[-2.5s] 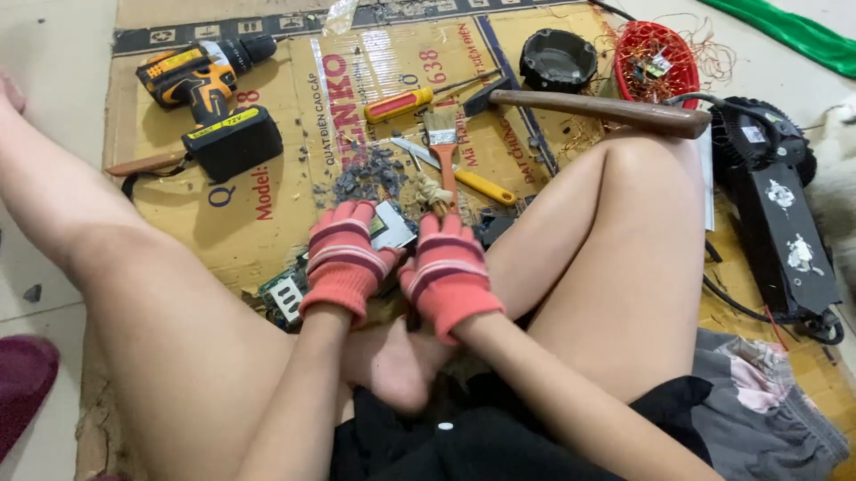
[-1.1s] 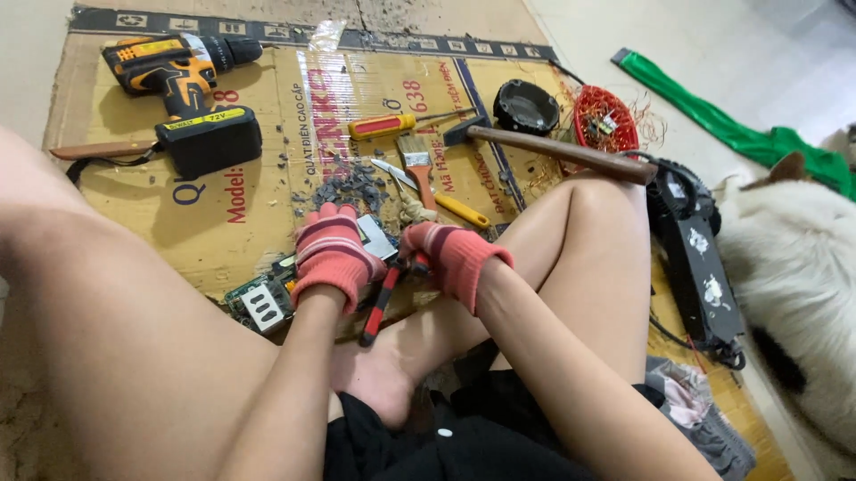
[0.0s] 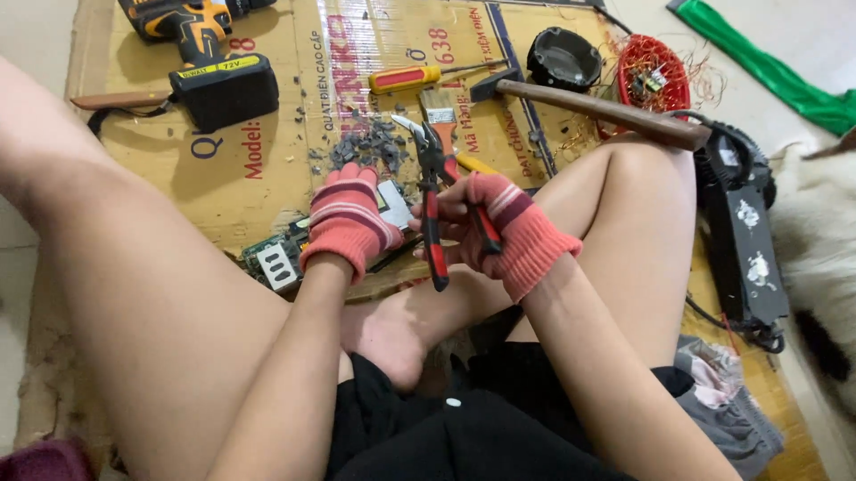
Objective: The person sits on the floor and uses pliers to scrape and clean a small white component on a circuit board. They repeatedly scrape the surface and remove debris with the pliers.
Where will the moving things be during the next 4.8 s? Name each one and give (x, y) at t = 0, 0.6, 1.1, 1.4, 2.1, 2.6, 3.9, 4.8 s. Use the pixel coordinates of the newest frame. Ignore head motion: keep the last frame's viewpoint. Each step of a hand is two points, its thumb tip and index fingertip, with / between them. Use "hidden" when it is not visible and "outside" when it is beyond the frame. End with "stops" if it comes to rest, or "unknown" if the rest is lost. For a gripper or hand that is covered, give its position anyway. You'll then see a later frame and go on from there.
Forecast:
red and black pliers: (441, 187) (519, 94) (520, 152) (508, 146) (533, 167) stops
right hand: (444, 195)/(448, 193) (465, 165)/(471, 165) (496, 206)/(510, 190) (495, 197)/(522, 163) (446, 203)/(449, 171) (409, 215)/(406, 205) (412, 219)/(403, 197) (402, 201)/(403, 196)

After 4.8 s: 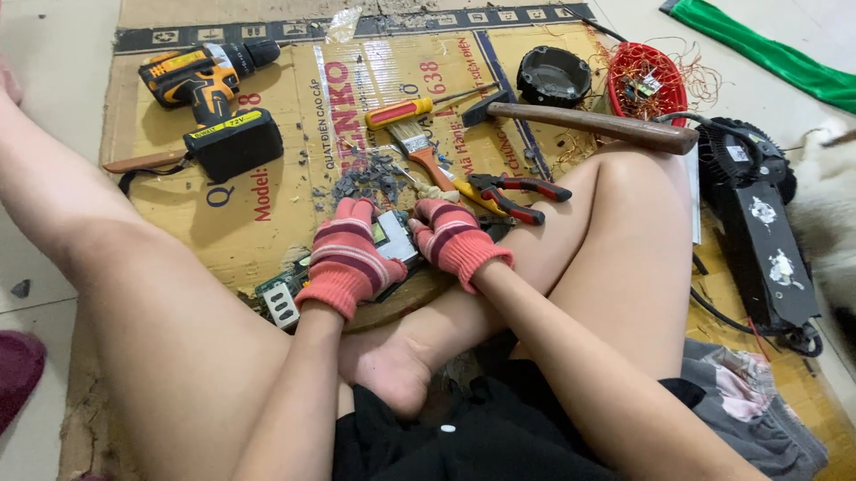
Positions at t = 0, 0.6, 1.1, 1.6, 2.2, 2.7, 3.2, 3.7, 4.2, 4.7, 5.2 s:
small screwdriver with cloth-wrapped handle: (433, 194) (433, 194) (433, 194) (433, 194) (433, 194) (433, 194) (433, 194) (433, 194) (428, 198) (424, 202) (442, 218)
left hand: (397, 269)/(375, 220) (405, 273)/(382, 223) (402, 275)/(384, 228) (397, 269)/(369, 216) (393, 272)/(368, 220) (393, 274)/(366, 229) (392, 279)/(365, 238) (399, 276)/(374, 234) stops
right hand: (411, 227)/(413, 221) (412, 225)/(411, 218) (405, 220)/(409, 236) (405, 223)/(405, 228) (409, 224)/(408, 228) (436, 215)/(430, 211) (472, 205)/(486, 177) (438, 249)/(433, 225) (416, 223)/(425, 188) (428, 206)/(439, 181) (439, 211)/(440, 230)

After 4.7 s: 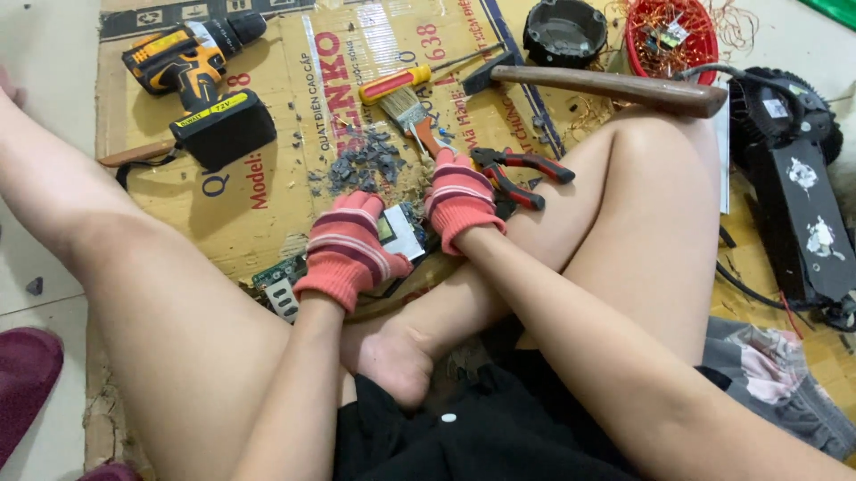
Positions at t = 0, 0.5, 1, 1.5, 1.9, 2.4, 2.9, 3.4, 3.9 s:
small screwdriver with cloth-wrapped handle: (431, 180) (446, 201) (452, 223) (462, 206) (443, 216) (441, 224) (447, 230) stops
right hand: (436, 183)/(448, 155) (445, 191)/(447, 210) (442, 206)/(438, 227) (455, 228)/(451, 199) (448, 225)/(443, 216) (443, 225)/(441, 224) (447, 233)/(440, 225) (444, 234)/(442, 228) (444, 242)/(442, 230)

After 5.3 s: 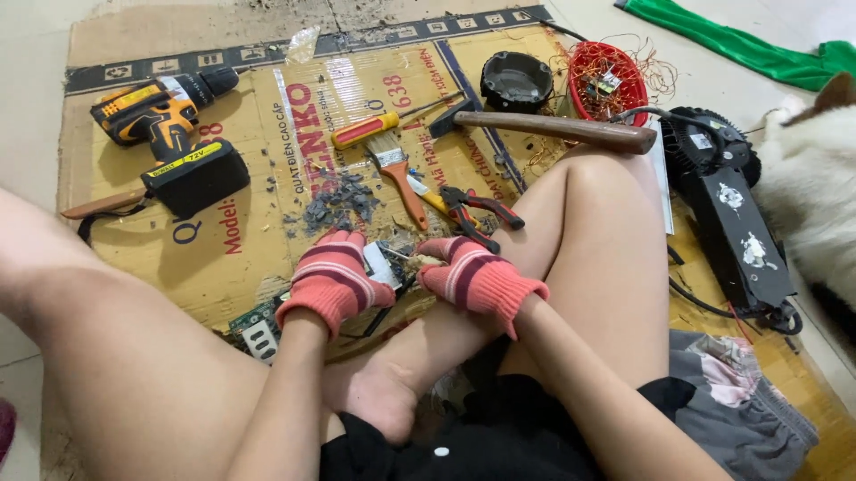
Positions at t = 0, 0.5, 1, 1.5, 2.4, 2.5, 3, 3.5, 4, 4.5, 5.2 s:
small screwdriver with cloth-wrapped handle: (420, 262) (419, 263) (416, 267) (429, 253) (421, 264) (417, 254) (403, 243) (406, 256) (409, 268) hidden hidden
circuit board with white and metal components: (320, 302) (320, 302) (319, 305) (318, 303) (322, 299) (322, 301) (322, 298) (339, 295) (325, 303) stops
left hand: (394, 297)/(358, 246) (391, 295)/(358, 245) (391, 297)/(356, 246) (389, 297)/(356, 245) (389, 292)/(357, 249) (389, 293)/(361, 250) (387, 287)/(365, 249) (394, 276)/(370, 253) (404, 266)/(378, 251) (403, 273)/(378, 249) (401, 284)/(374, 248)
right hand: (422, 277)/(411, 257) (420, 277)/(412, 255) (420, 280)/(413, 259) (433, 264)/(422, 247) (433, 278)/(417, 257) (417, 264)/(410, 251) (407, 242)/(416, 250) (399, 263)/(404, 241) (421, 276)/(417, 276) (400, 288)/(430, 293) (398, 273)/(420, 277)

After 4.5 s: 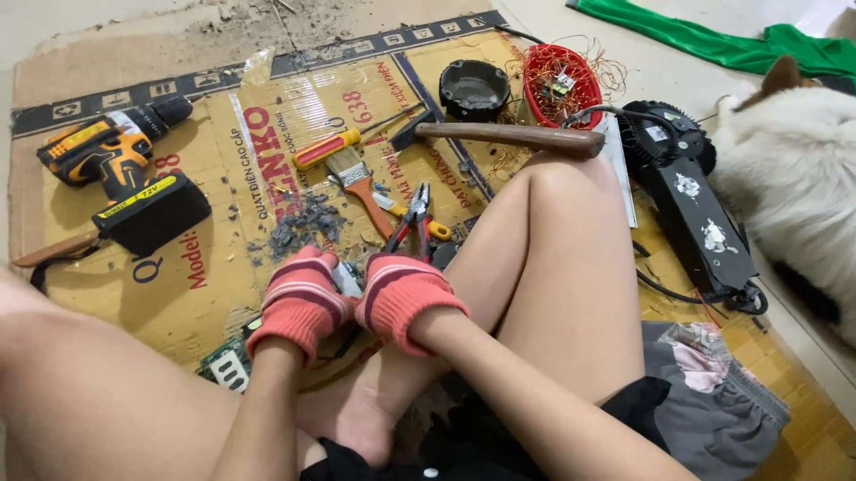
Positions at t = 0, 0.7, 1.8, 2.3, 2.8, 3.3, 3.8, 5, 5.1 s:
small screwdriver with cloth-wrapped handle: hidden hidden (370, 288) (392, 287) (419, 291) (412, 273) (383, 283) (380, 297) (381, 297)
circuit board with white and metal components: (289, 327) (291, 327) (286, 335) (292, 332) (285, 336) (284, 346) (280, 355) stops
left hand: (365, 292)/(339, 267) (364, 303)/(335, 267) (370, 298)/(343, 258) (369, 298)/(348, 258) (353, 302)/(332, 271) (353, 323)/(320, 285) (350, 330)/(312, 283) (348, 333)/(315, 294) (347, 334)/(315, 294)
right hand: (360, 311)/(391, 314) (357, 295)/(381, 297) (380, 294)/(384, 299) (381, 306)/(384, 284) (421, 302)/(415, 283) (404, 290)/(407, 265) (382, 296)/(373, 283) (389, 294)/(387, 286) (391, 292)/(387, 286)

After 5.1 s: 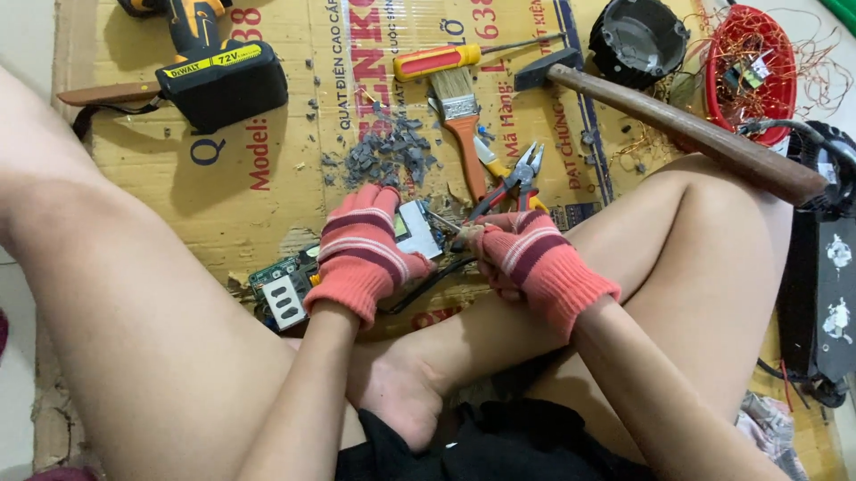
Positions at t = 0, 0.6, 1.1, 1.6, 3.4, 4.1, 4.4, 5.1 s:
left hand: (422, 262)/(395, 207) (422, 262)/(396, 210) (424, 263)/(396, 212) (424, 265)/(398, 208) (431, 273)/(408, 221) (426, 232)/(409, 216) (432, 251)/(408, 212) (432, 255)/(406, 203)
right hand: (485, 235)/(473, 224) (476, 237)/(466, 231) (474, 239)/(473, 230) (473, 241)/(469, 234) (480, 243)/(490, 255) (489, 257)/(484, 254) (461, 255)/(457, 244) (451, 255)/(453, 239)

